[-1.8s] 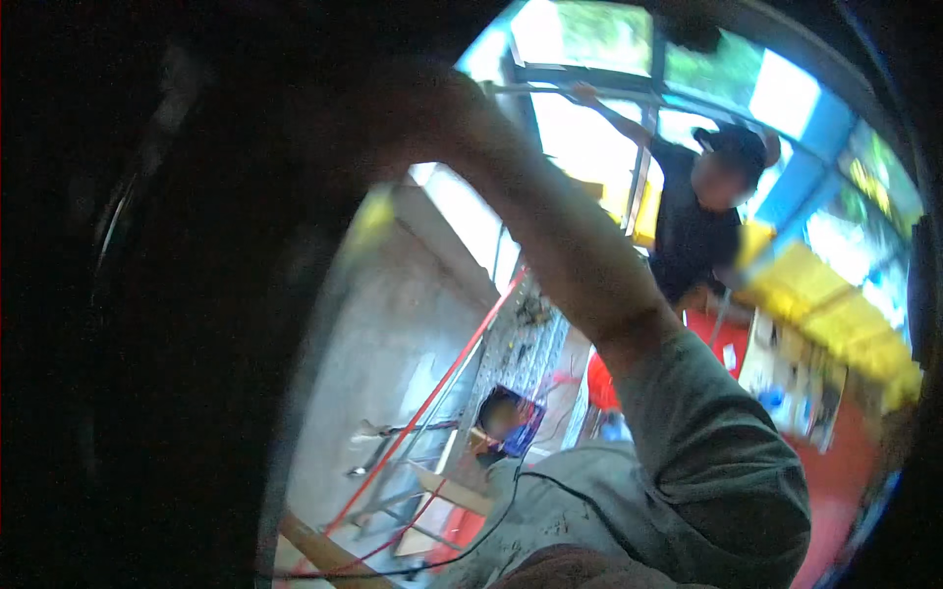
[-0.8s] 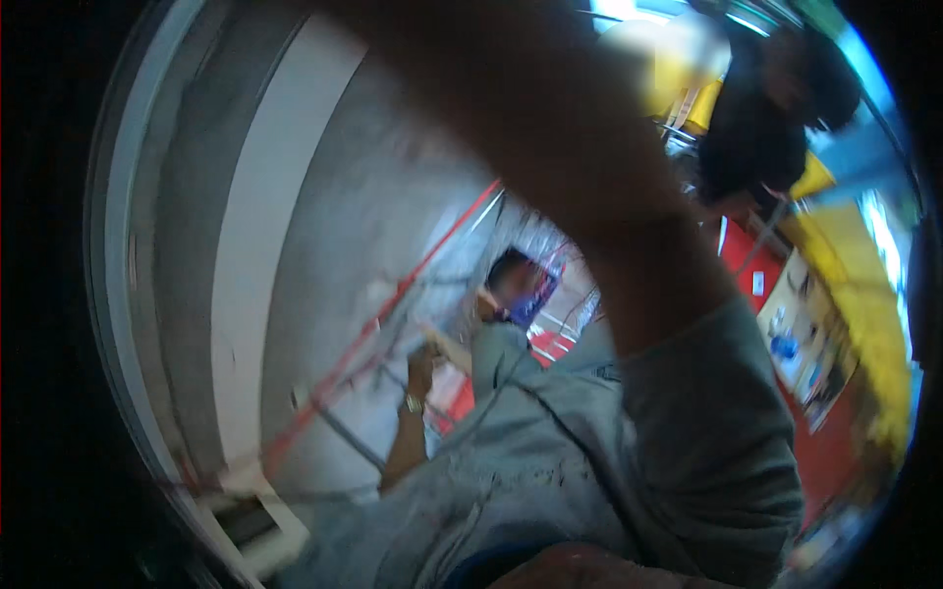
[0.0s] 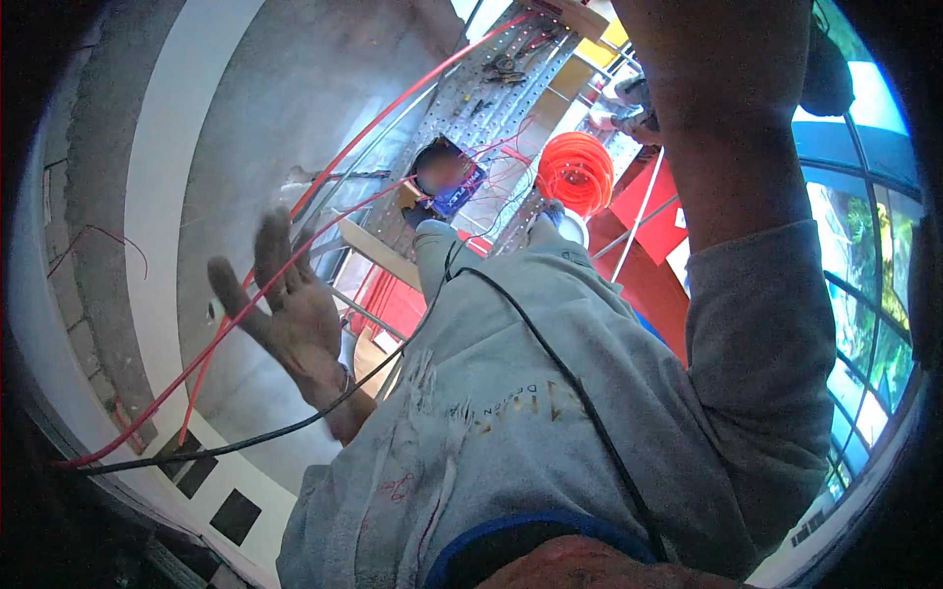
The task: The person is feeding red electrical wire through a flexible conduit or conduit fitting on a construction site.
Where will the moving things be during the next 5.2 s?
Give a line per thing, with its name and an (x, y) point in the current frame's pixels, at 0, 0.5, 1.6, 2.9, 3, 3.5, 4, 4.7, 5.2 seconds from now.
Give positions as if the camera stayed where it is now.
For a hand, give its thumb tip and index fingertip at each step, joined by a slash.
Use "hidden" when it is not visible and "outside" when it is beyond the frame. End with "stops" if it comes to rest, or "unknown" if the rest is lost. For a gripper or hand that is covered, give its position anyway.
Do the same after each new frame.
red and black electrical wires: (302, 253) (330, 244) (416, 233) (422, 227) (424, 222) (383, 230) (373, 241) (385, 243) (305, 228)
left hand: (292, 352)/(236, 230) (339, 212)/(373, 223) (388, 260)/(392, 245) (388, 232)/(385, 210) (427, 216)/(430, 207) (264, 278)/(270, 280) (262, 279)/(262, 276) (289, 277)/(291, 292) (258, 297)/(274, 296)
right hand: outside (446, 68)/(431, 33) (476, 184)/(478, 185) (454, 231)/(457, 224) (440, 226)/(447, 218) (528, 186)/(526, 196) (456, 213)/(463, 215) (479, 211)/(487, 214) (374, 194)/(380, 182)

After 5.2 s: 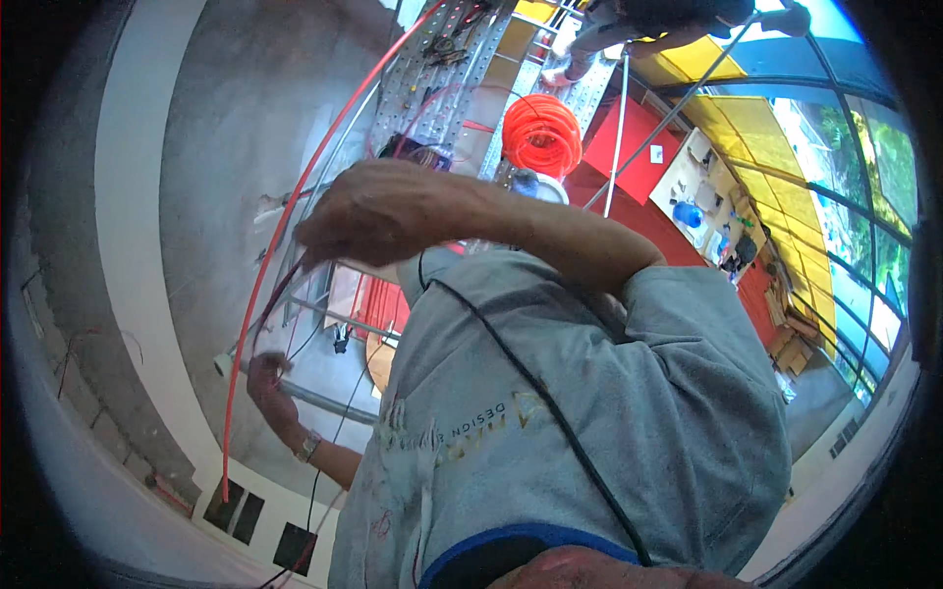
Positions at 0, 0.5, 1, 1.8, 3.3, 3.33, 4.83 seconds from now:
red and black electrical wires: (277, 297) (327, 268) (313, 241) (309, 221) (290, 245) (289, 242) (295, 257)
left hand: (256, 360)/(271, 353) (326, 275)/(320, 269) (298, 269)/(309, 271) (265, 252)/(273, 252) (259, 262)/(269, 260) (259, 260)/(267, 257) (259, 289)/(267, 290)
right hand: (330, 252)/(333, 236) (349, 257)/(344, 247) (373, 194)/(367, 190) (424, 195)/(419, 193) (349, 206)/(335, 205) (348, 198)/(332, 195) (518, 144)/(509, 127)

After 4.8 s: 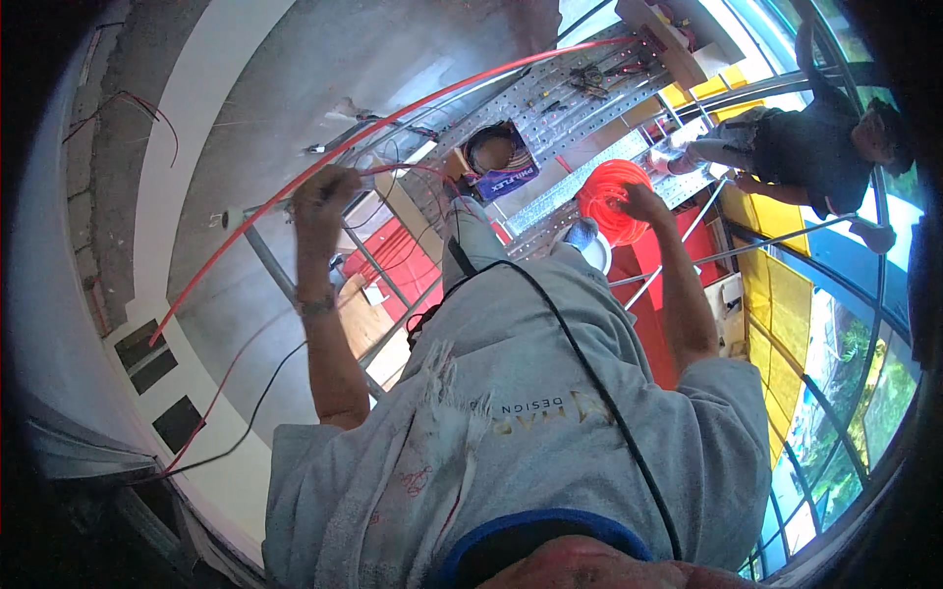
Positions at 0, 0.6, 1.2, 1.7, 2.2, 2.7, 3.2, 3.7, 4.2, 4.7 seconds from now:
red and black electrical wires: (386, 168) (395, 155) (395, 200) (384, 230) (367, 225) (407, 202) (400, 209) (417, 237) (462, 210) (461, 219)
left hand: (353, 171)/(358, 178) (357, 156)/(367, 168) (389, 204)/(389, 201) (268, 270)/(274, 277) (322, 240)/(328, 248) (287, 236)/(295, 242) (271, 256)/(279, 267) (335, 255)/(334, 253) (466, 212)/(466, 214) (464, 225)/(466, 232)
right hand: (618, 198)/(618, 180) (508, 177)/(505, 167) (482, 174)/(485, 90) (535, 203)/(531, 208) (429, 211)/(412, 168) (547, 178)/(541, 187) (565, 185)/(559, 191) (519, 206)/(514, 207) (483, 210)/(480, 206) (482, 222)/(476, 216)

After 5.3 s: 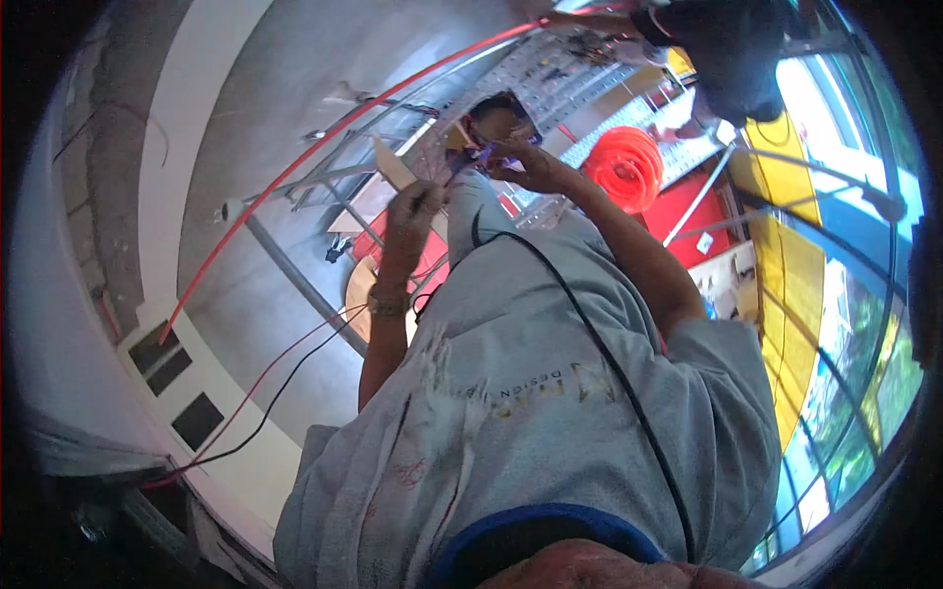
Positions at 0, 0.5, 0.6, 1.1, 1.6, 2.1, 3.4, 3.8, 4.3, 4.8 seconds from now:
red and black electrical wires: (446, 183) (386, 141) (378, 139) (338, 170) (478, 157) (444, 160) (389, 186) (397, 190) (427, 187) (432, 181)
left hand: (440, 188)/(444, 193) (332, 171)/(337, 177) (316, 182)/(322, 188) (233, 243)/(243, 249) (433, 151)/(453, 156) (438, 161)/(447, 179) (369, 205)/(375, 213) (384, 202)/(388, 209) (424, 196)/(423, 203) (422, 186)/(426, 197)
right hand: (497, 170)/(490, 155) (616, 166)/(618, 165) (617, 163)/(616, 161) (686, 151)/(678, 148) (578, 110)/(572, 111) (590, 106)/(586, 105) (605, 146)/(593, 151) (580, 152)/(575, 156) (517, 523)/(435, 523) (617, 579)/(547, 541)

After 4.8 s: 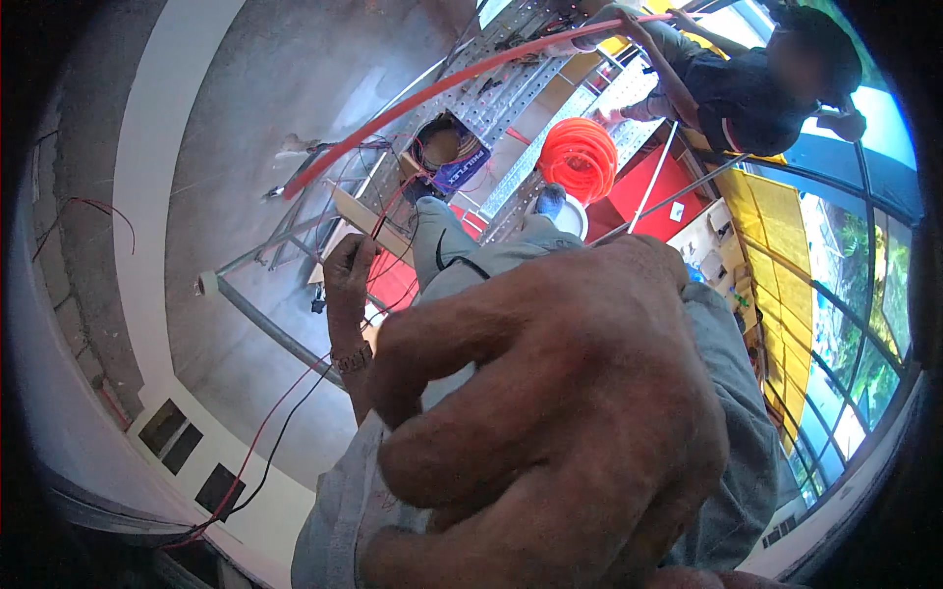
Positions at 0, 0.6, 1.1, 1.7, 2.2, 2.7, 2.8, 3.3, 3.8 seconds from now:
red and black electrical wires: (377, 228) (394, 205) (383, 219) (382, 216) (376, 207) (392, 216) (396, 206) stops
long orange conduit pipe: (464, 75) (464, 75) (464, 75) (683, 60) (681, 33) (714, 37) (690, 37) (772, 68) (809, 88)
left hand: (369, 235)/(375, 244) (377, 238)/(378, 242) (374, 232)/(377, 244) (370, 227)/(374, 242) (388, 205)/(391, 213) (387, 223)/(391, 232) (388, 216)/(390, 225) stops
right hand: outside/(428, 557) (341, 419)/(275, 403) (479, 111)/(471, 81) (533, 66)/(553, 47) (560, 74)/(576, 62) (637, 25)/(627, 17) (625, 29)/(618, 26) (660, 67)/(677, 71) (784, 71)/(819, 101)

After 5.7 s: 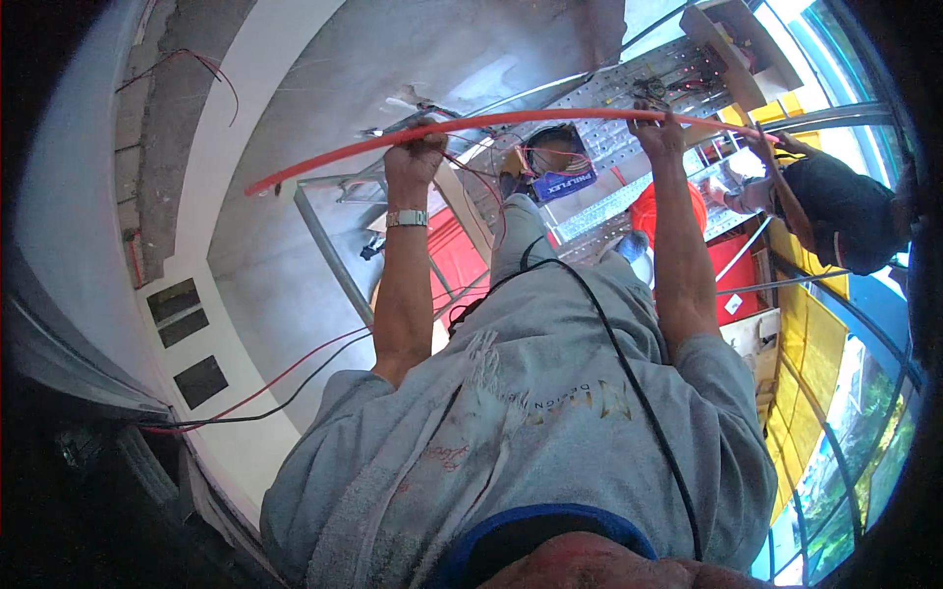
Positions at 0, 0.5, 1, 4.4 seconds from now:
red and black electrical wires: (449, 159) (465, 145) (490, 153) (483, 182)
long orange conduit pipe: (523, 116) (557, 118) (567, 122) (546, 103)
left hand: (403, 117)/(410, 119) (428, 116)/(429, 114) (456, 117)/(463, 111) (496, 153)/(487, 145)
right hand: (671, 100)/(650, 98) (582, 105)/(580, 109) (578, 113)/(576, 112) (701, 175)/(695, 170)

